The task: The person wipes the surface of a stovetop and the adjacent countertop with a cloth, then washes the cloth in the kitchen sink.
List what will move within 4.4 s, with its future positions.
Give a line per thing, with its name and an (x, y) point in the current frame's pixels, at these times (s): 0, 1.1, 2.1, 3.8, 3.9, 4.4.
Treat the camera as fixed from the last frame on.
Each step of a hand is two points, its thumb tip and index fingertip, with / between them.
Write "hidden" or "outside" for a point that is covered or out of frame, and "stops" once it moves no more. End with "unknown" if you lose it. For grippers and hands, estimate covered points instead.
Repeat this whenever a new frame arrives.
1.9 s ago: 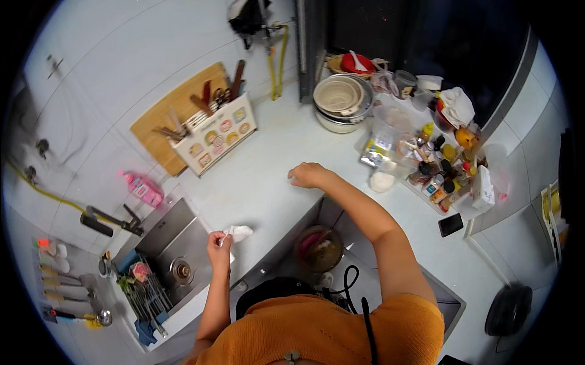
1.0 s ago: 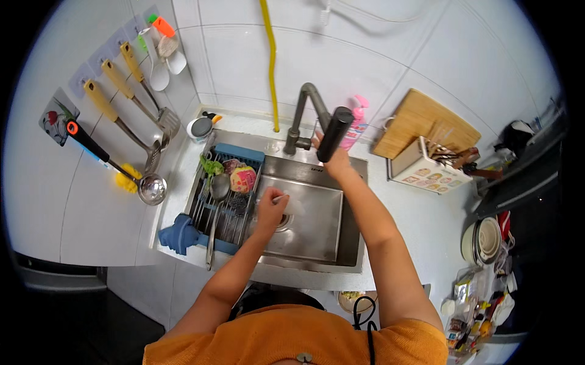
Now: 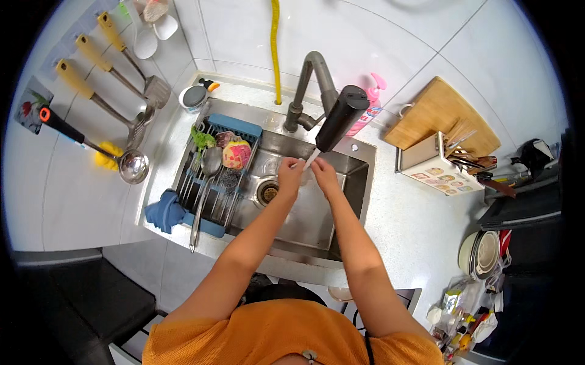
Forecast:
thin white wipe: (305, 172) (301, 167) (314, 169) (321, 157) stops
left hand: (304, 162)/(300, 162) (256, 184)/(258, 183) (256, 189)/(259, 188) (251, 192)/(253, 191) stops
right hand: (313, 161)/(313, 157) (304, 158)/(299, 162) (320, 156)/(314, 161) (325, 145)/(318, 149) (326, 144)/(318, 149) (330, 142)/(317, 138)

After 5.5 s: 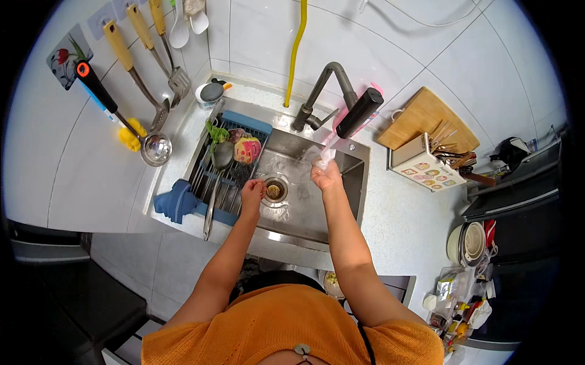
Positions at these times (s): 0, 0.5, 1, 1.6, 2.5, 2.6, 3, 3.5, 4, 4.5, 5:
thin white wipe: (324, 160) (326, 156) (319, 155) (320, 165) (312, 163) (316, 162) (322, 153) (317, 160) (326, 177) (372, 161) (359, 165)
blue cloth: (175, 201) (175, 201) (175, 201) (175, 201) (175, 201) (175, 201) (175, 201) (175, 201) (175, 201) (179, 196) (213, 175)
left hand: (260, 182)/(262, 181) (262, 182)/(263, 181) (262, 182)/(263, 181) (263, 181)/(265, 181) (263, 183)/(265, 182) (261, 183)/(263, 182) (247, 186)/(249, 185) (220, 199)/(223, 198) (193, 204)/(192, 200) (180, 211)/(167, 195) (207, 188)/(197, 175)
right hand: (326, 151)/(324, 152) (333, 141)/(328, 137) (326, 135)/(319, 142) (323, 140)/(327, 146) (322, 152)/(314, 151) (323, 148)/(317, 146) (328, 143)/(325, 132) (327, 140)/(321, 147) (325, 166)/(324, 166) (377, 166)/(374, 164) (370, 177)/(371, 174)

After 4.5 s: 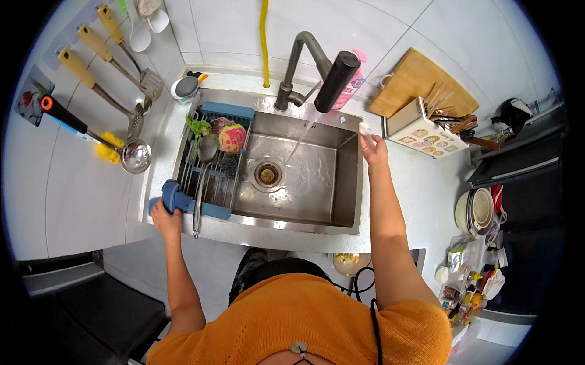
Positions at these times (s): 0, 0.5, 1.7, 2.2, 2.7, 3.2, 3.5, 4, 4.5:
thin white wipe: (366, 131) (353, 137) (325, 159) (308, 152) (304, 140) (305, 149) (334, 141) (307, 149) (311, 147)
blue cloth: (171, 197) (198, 171) (249, 196) (254, 189) (244, 195) (246, 198) (248, 200) (248, 198) (256, 194)
left hand: (175, 212)/(160, 199) (193, 186)/(181, 174) (243, 210)/(234, 197) (247, 204)/(239, 190) (240, 209)/(231, 195) (243, 212)/(232, 198) (246, 213)/(235, 199) (245, 211)/(235, 197) (252, 206)/(242, 192)
right hand: (372, 136)/(368, 134) (366, 149)/(366, 145) (318, 181)/(316, 173) (328, 139)/(322, 144) (308, 126)/(304, 127) (304, 155)/(306, 145) (322, 156)/(321, 151) (307, 139)/(304, 137) (323, 135)/(311, 136)

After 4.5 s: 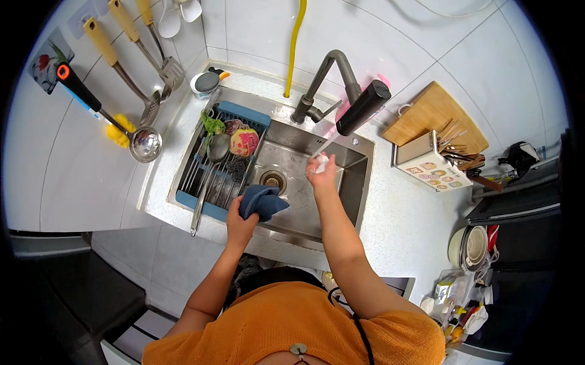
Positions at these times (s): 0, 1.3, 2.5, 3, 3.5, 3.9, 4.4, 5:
thin white wipe: (321, 163) (357, 146) stops
blue cloth: (261, 203) (270, 193) (316, 156) (316, 154) (309, 166) (310, 167) (314, 168) (312, 163)
left hand: (254, 213)/(247, 198) (264, 201)/(256, 186) (294, 138)/(290, 135) (302, 127)/(303, 134) (316, 158)/(313, 152) (305, 143)/(315, 148) (278, 142)/(281, 147) (287, 149)/(299, 156)
right hand: (334, 153)/(323, 153) (369, 152)/(364, 150) (336, 157)/(337, 154) (343, 139)/(339, 142) (336, 141)/(331, 138) (320, 160)/(302, 164) (323, 173)/(324, 169) (323, 165)/(324, 153)

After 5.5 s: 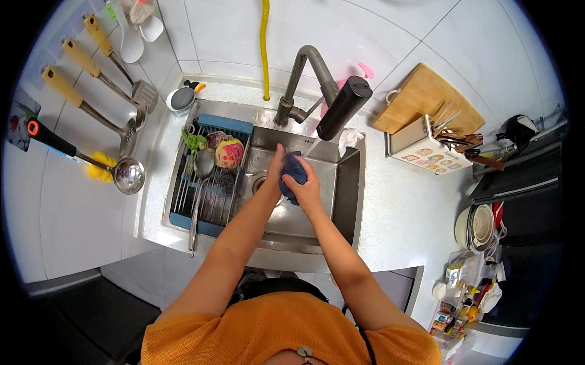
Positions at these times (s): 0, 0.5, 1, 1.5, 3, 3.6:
blue cloth: (292, 175) (301, 171) (298, 164) (302, 164) (291, 165) (297, 167)
left hand: (279, 145)/(294, 155) (291, 140)/(296, 147) (278, 133)/(284, 142) (279, 147)/(291, 155) (261, 154)/(270, 154) (282, 153)/(284, 151)
right hand: (287, 174)/(297, 158) (310, 152)/(309, 155) (325, 158)/(305, 157) (313, 158)/(312, 148) (321, 146)/(303, 148) (315, 162)/(318, 154)

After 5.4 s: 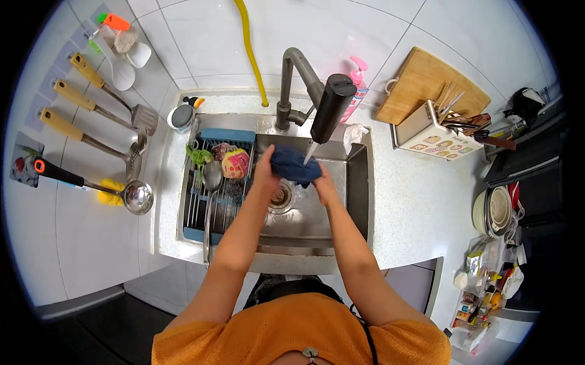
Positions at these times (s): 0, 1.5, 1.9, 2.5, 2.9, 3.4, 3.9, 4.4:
left hand: (271, 147)/(279, 148) (292, 157)/(299, 159) (287, 153)/(293, 161) (283, 173)/(286, 171) (276, 157)/(269, 147) (273, 155)/(277, 149) (283, 164)/(296, 165) (277, 148)/(294, 151)
right hand: (307, 174)/(306, 162) (304, 162)/(308, 165) (301, 168)/(303, 167) (305, 165)/(307, 166) (319, 176)/(320, 180) (302, 180)/(309, 161) (313, 168)/(315, 148) (307, 167)/(317, 148)

